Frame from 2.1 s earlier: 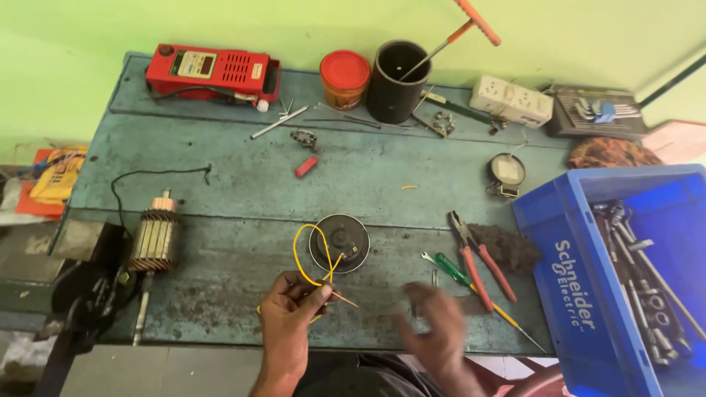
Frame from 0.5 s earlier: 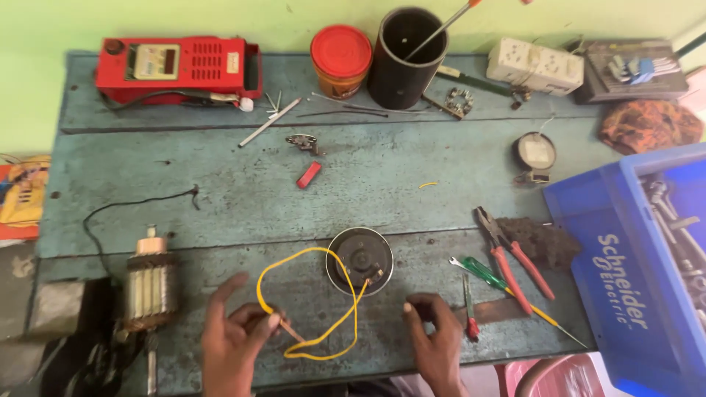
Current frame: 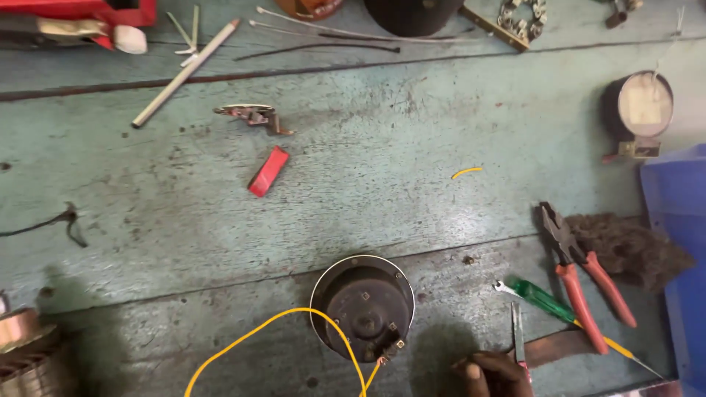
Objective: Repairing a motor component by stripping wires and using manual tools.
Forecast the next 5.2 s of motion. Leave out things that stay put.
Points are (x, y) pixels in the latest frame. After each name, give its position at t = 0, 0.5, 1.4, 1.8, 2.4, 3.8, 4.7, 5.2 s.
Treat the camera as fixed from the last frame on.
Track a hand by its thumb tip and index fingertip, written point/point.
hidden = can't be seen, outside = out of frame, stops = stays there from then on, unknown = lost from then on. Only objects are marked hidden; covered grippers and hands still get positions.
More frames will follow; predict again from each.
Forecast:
yellow wire: (309, 296) (296, 316) (337, 287) (338, 290) (367, 308) (364, 291) (386, 310) (386, 305)
right hand: (472, 365)/(480, 360) (424, 278)/(423, 267) (377, 339)/(372, 325) (386, 345)/(380, 342) (395, 358)/(391, 359) (390, 344)/(384, 344) (394, 358)/(399, 346) (388, 343)/(386, 343)

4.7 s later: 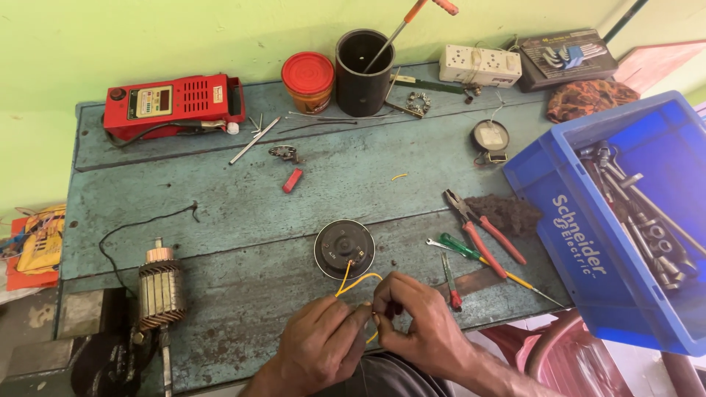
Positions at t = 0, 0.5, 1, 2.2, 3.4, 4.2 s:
yellow wire: (367, 276) (367, 271) (368, 276) (367, 293) (361, 278) (355, 357)
left hand: (358, 327)/(366, 303) (365, 313)/(367, 294) (362, 316)/(366, 300) (371, 327)/(367, 310) (365, 320)/(364, 308) (360, 318)/(354, 319)

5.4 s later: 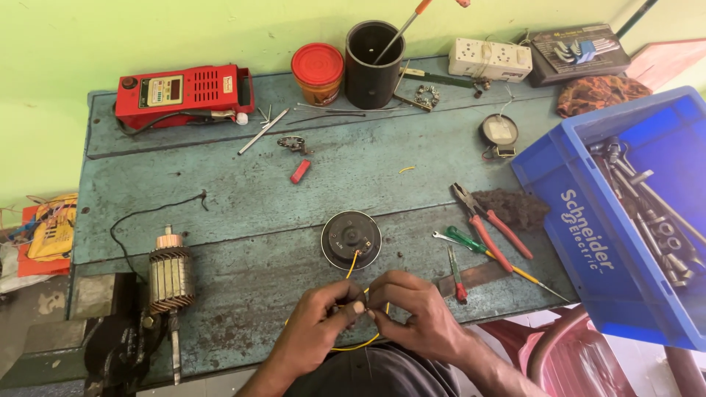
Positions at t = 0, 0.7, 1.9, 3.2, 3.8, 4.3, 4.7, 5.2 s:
yellow wire: (353, 347) (364, 293) (378, 285) (364, 272) (368, 275) (368, 274) (363, 267) (366, 272)
left hand: (364, 308)/(360, 310) (352, 320)/(364, 298) (347, 292)/(347, 287) (366, 307)/(361, 296) (366, 308)/(363, 297) (363, 305)/(360, 296) (357, 299)/(353, 291) (345, 296)/(344, 292)
right hand: (375, 314)/(374, 303) (376, 307)/(372, 311) (404, 264)/(402, 255) (377, 303)/(377, 294) (377, 307)/(377, 297) (378, 308)/(379, 298) (377, 306)/(378, 296) (420, 282)/(419, 275)

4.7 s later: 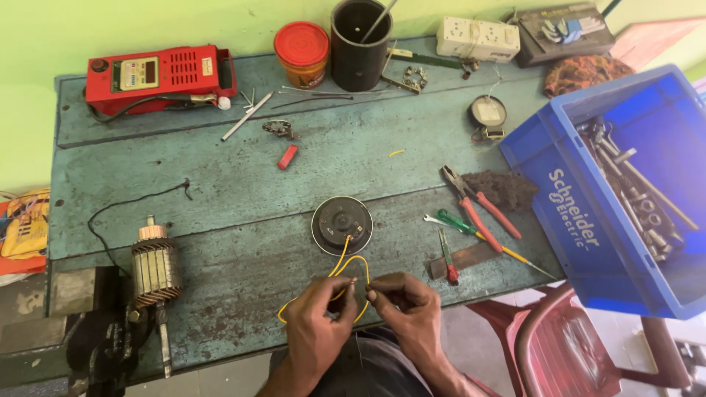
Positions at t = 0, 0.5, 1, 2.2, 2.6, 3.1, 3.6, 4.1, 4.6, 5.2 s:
yellow wire: (359, 258) (362, 263) (359, 262) (297, 309) (302, 310) (305, 307) (323, 301) (323, 301) (313, 316) (295, 314)
left hand: (353, 291)/(349, 283) (341, 288)/(340, 284) (345, 286)/(343, 282) (401, 309)/(397, 300) (416, 303)/(412, 293) (421, 278)/(409, 249) (432, 280)/(432, 260) (423, 271)/(426, 254) (417, 274)/(418, 261) (387, 286)/(386, 272)
right hand: (373, 297)/(374, 287) (415, 271)/(414, 264) (429, 272)/(424, 262) (408, 313)/(407, 306) (423, 306)/(423, 298) (452, 279)/(477, 251) (460, 270)/(466, 250) (451, 281)/(449, 274) (434, 285)/(430, 276) (394, 288)/(396, 279)

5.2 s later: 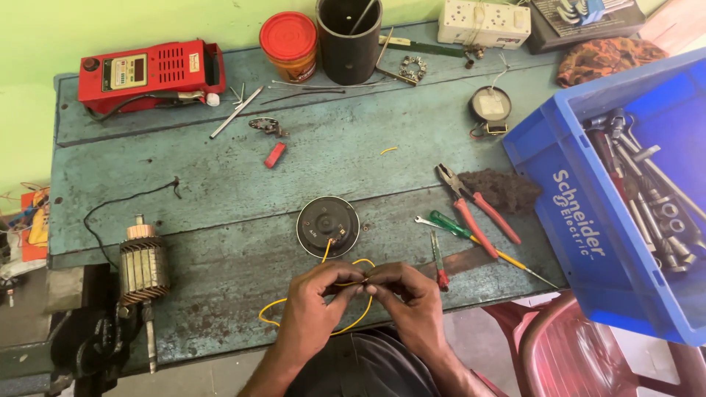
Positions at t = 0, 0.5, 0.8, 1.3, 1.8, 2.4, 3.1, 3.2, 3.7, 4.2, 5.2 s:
yellow wire: (265, 318) (253, 318) (307, 332) (299, 340) (233, 321) (235, 326) (233, 326) (233, 328) (235, 329) (235, 325) (237, 321)
left hand: (360, 289)/(359, 275) (339, 281)/(333, 270) (336, 260)/(298, 219) (306, 253)/(300, 212) (308, 255)/(303, 247) (310, 251)/(308, 249) (310, 251)/(309, 251) (311, 252)/(311, 251) (312, 252)/(308, 249) (312, 251)/(309, 248) (317, 247)/(320, 247)
right hand: (370, 291)/(372, 281) (353, 274)/(354, 268) (373, 256)/(373, 251) (342, 259)/(344, 255) (321, 242)/(322, 245) (321, 239)/(316, 232) (313, 248)/(315, 240) (315, 250)/(315, 243) (324, 248)/(317, 243) (325, 243)/(324, 236) (311, 242)/(325, 235)

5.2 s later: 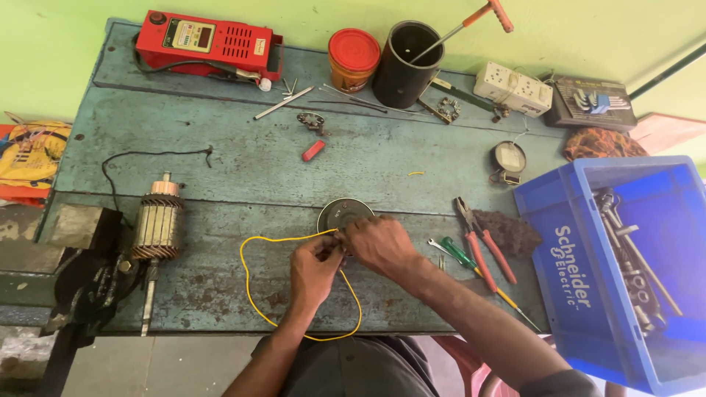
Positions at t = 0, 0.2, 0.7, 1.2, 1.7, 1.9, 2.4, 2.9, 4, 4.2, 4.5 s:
yellow wire: (250, 300) (252, 300) (252, 296) (255, 287) (258, 285) (258, 284) (252, 282) (246, 292) (239, 289) (240, 288) (243, 279)
green-handled screwdriver with yellow shaft: (481, 276) (481, 276) (481, 276) (493, 272) (512, 235) (570, 245) (496, 234) (455, 228) (376, 202) (372, 202) (361, 192)
small red-handled tool: (444, 298) (444, 298) (444, 298) (444, 298) (473, 294) (497, 280) (439, 219) (425, 213) stops
flat rusty metal blade: (469, 286) (469, 286) (469, 286) (485, 283) (502, 280) (536, 273) (466, 258) (443, 261) stops
left hand: (343, 246)/(345, 247) (344, 245)/(345, 246) (343, 246)/(344, 245) (341, 247)/(339, 245) (350, 247)/(343, 244) (350, 247)/(343, 245) (347, 243)/(341, 239) (343, 243)/(337, 239) (335, 240)/(329, 235) stops
right hand: (343, 238)/(357, 235) (347, 246)/(354, 236) (346, 238)/(354, 233) (466, 251)/(474, 240) (526, 252)/(529, 240) (580, 243)/(587, 230) (483, 230)/(493, 220) (406, 234)/(415, 215) (352, 223)/(351, 201) (350, 221)/(349, 205) (341, 216)/(344, 199)

